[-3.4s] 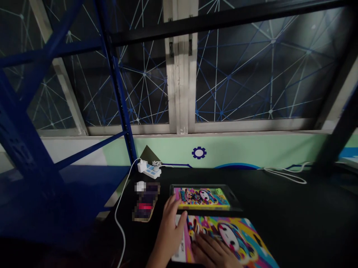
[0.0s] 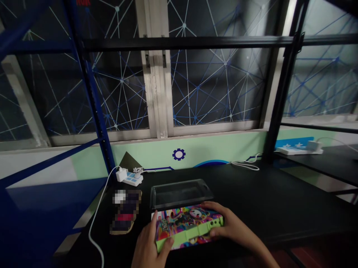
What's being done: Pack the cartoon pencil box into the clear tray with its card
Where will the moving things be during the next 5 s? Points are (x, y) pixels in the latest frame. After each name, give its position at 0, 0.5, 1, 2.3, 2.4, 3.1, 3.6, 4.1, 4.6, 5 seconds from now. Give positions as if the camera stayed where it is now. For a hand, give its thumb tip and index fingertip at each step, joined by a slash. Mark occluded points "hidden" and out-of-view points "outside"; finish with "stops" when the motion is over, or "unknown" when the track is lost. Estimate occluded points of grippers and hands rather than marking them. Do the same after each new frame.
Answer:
cartoon pencil box: (189, 227) (191, 217) (188, 215) (179, 195) stops
cartoon printed backing card: (193, 241) (193, 241) (193, 241) (193, 241) (193, 241) (240, 221) (242, 187) (231, 185) (233, 187) (242, 185)
left hand: (163, 234)/(156, 213) (162, 231)/(157, 215) (159, 230)/(156, 214) (160, 201)/(155, 195) (159, 202)/(156, 196) (170, 208)/(171, 196) stops
right hand: (210, 235)/(201, 206) (210, 217)/(211, 190) (209, 225)/(207, 193) (193, 200)/(191, 182) (192, 199)/(190, 183) (232, 233)/(215, 217) (233, 198)/(217, 191) (222, 197)/(207, 191) (228, 196)/(212, 189) (235, 193)/(219, 186)

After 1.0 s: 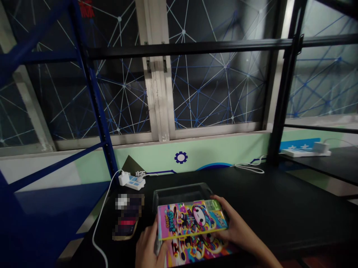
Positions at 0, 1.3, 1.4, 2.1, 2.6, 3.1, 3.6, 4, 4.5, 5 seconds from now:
cartoon pencil box: (191, 220) (182, 199) (181, 200) stops
clear plastic tray: (182, 194) (182, 194) (182, 194) (185, 200) stops
cartoon printed backing card: (199, 248) (199, 248) (199, 248) (244, 228) (246, 192) (234, 190) (236, 191) (245, 189) (243, 190) (227, 196)
left hand: (162, 236)/(158, 219) (162, 206)/(158, 200) (161, 206)/(158, 200) (173, 213)/(174, 200) (171, 211)/(173, 202) (173, 213)/(174, 202) (172, 211)/(175, 202) (172, 211)/(174, 203) (173, 212)/(174, 203) (177, 216)/(176, 203)
right hand: (213, 231)/(210, 197) (196, 205)/(193, 186) (195, 203)/(192, 187) (237, 239)/(219, 222) (237, 202)/(221, 195) (226, 201)/(210, 195) (232, 200)/(215, 193) (239, 197)/(223, 190) (237, 201)/(221, 194) (221, 207)/(204, 197)

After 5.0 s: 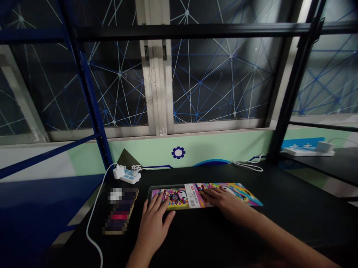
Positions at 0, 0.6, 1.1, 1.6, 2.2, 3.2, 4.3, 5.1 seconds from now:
cartoon pencil box: (176, 198) (155, 199) hidden hidden hidden (190, 198) (187, 209) (175, 207)
clear plastic tray: (177, 196) (152, 197) hidden hidden hidden (190, 195) (187, 211) (176, 209)
cartoon printed backing card: (223, 195) (197, 195) (185, 198) (187, 203) (188, 203) (196, 207) (188, 223) (178, 222)
left hand: (170, 211)/(170, 198) (154, 201)/(149, 191) (147, 210)/(141, 201) (153, 212)/(147, 202) (158, 217)/(148, 198) (157, 219)/(158, 219) (159, 228)/(156, 208) (157, 222)/(152, 206)
right hand: (216, 204)/(199, 193) (190, 205)/(196, 191) (178, 216)/(188, 196) (220, 203)/(218, 200) (222, 200)/(221, 191) (223, 206)/(223, 201) (210, 225)/(212, 204) (197, 205)/(203, 197)

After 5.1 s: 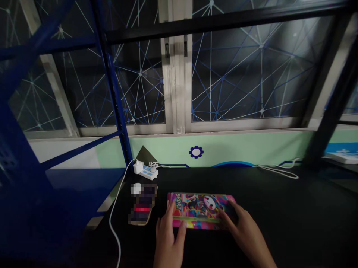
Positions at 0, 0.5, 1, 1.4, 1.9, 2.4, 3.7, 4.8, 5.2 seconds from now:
cartoon pencil box: (197, 208) (197, 210) (199, 216) hidden hidden hidden (183, 209) (194, 192) (198, 193)
clear plastic tray: (197, 210) (197, 211) (200, 220) hidden hidden hidden (175, 199) (199, 191) (202, 192)
cartoon printed backing card: (199, 223) (198, 194) (201, 205) (201, 205) (202, 206) (206, 208) (232, 206) (225, 232) (209, 226)
left hand: (180, 220)/(174, 203) (166, 218)/(162, 209) (166, 223)/(159, 209) (172, 222)/(171, 217) (169, 216)/(166, 203) (172, 219)/(164, 201) (183, 222)/(186, 209) (185, 192)/(187, 195) (184, 198)/(188, 194)
right hand: (222, 209)/(227, 201) (230, 215)/(229, 211) (234, 206)/(227, 206) (230, 211)/(232, 218) (233, 214)/(231, 203) (239, 217)/(245, 200) (214, 226)/(209, 208) (216, 267)/(200, 242) (192, 219)/(188, 221)

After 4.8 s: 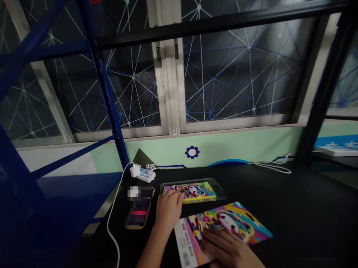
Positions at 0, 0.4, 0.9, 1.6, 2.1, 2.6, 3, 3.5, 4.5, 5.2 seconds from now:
cartoon pencil box: (190, 193) (194, 194) (191, 193) (187, 189) (204, 224) (200, 232) (200, 230) (203, 231) (202, 227) (197, 219)
clear plastic tray: (194, 192) (196, 192) (187, 193) stops
cartoon printed backing card: (221, 232) (204, 225) (175, 215) stops
left hand: (181, 194)/(184, 197) (180, 200)/(185, 195) (188, 205)/(177, 187) (183, 199)/(169, 179) (184, 237)/(173, 207) (176, 259)/(173, 214) (177, 259)/(170, 211) (178, 260)/(165, 209) (177, 239)/(171, 215) (178, 242)/(177, 222)
right hand: (212, 267)/(196, 243) (188, 220)/(185, 223) (201, 200)/(195, 187) (200, 196)/(192, 178) (228, 232)/(214, 219) (218, 261)/(211, 228) (207, 245)/(200, 222) (226, 202)/(227, 203) (229, 216)/(229, 216) (201, 230)/(202, 213)

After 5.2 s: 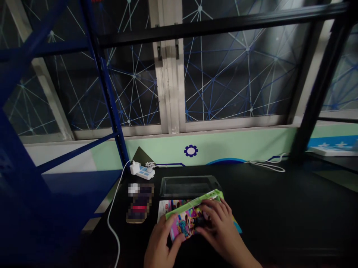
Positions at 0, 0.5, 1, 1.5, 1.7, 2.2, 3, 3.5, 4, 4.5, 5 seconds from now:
cartoon pencil box: (195, 214) (197, 217) (194, 217) (196, 222) (199, 217) (196, 209) (184, 179) (184, 182) (189, 187) (189, 187) (189, 196)
clear plastic tray: (190, 186) (190, 186) (190, 186) (190, 186) (190, 186) (190, 186) (190, 186) (183, 183) (194, 188) (199, 185) (202, 192)
cartoon printed backing card: (175, 205) (175, 205) (175, 205) (175, 205) (175, 205) (175, 205) (175, 205) (175, 205) (175, 205) (218, 235) (274, 195)
left hand: (176, 235)/(175, 216) (178, 237)/(177, 218) (179, 245)/(176, 214) (181, 252)/(174, 214) (177, 242)/(174, 216) (171, 219)/(162, 200) (180, 190)/(162, 173) (178, 187)/(166, 176) (177, 188)/(178, 185) (185, 194)/(185, 185) (185, 201)/(186, 194)
right hand: (199, 224)/(199, 208) (196, 221)/(198, 209) (203, 228)/(205, 221) (220, 240)/(214, 221) (220, 228)/(222, 201) (216, 197)/(215, 186) (198, 172)/(199, 168) (197, 174)/(198, 169) (202, 186)/(202, 181) (217, 263)/(202, 238) (270, 207)/(248, 195)

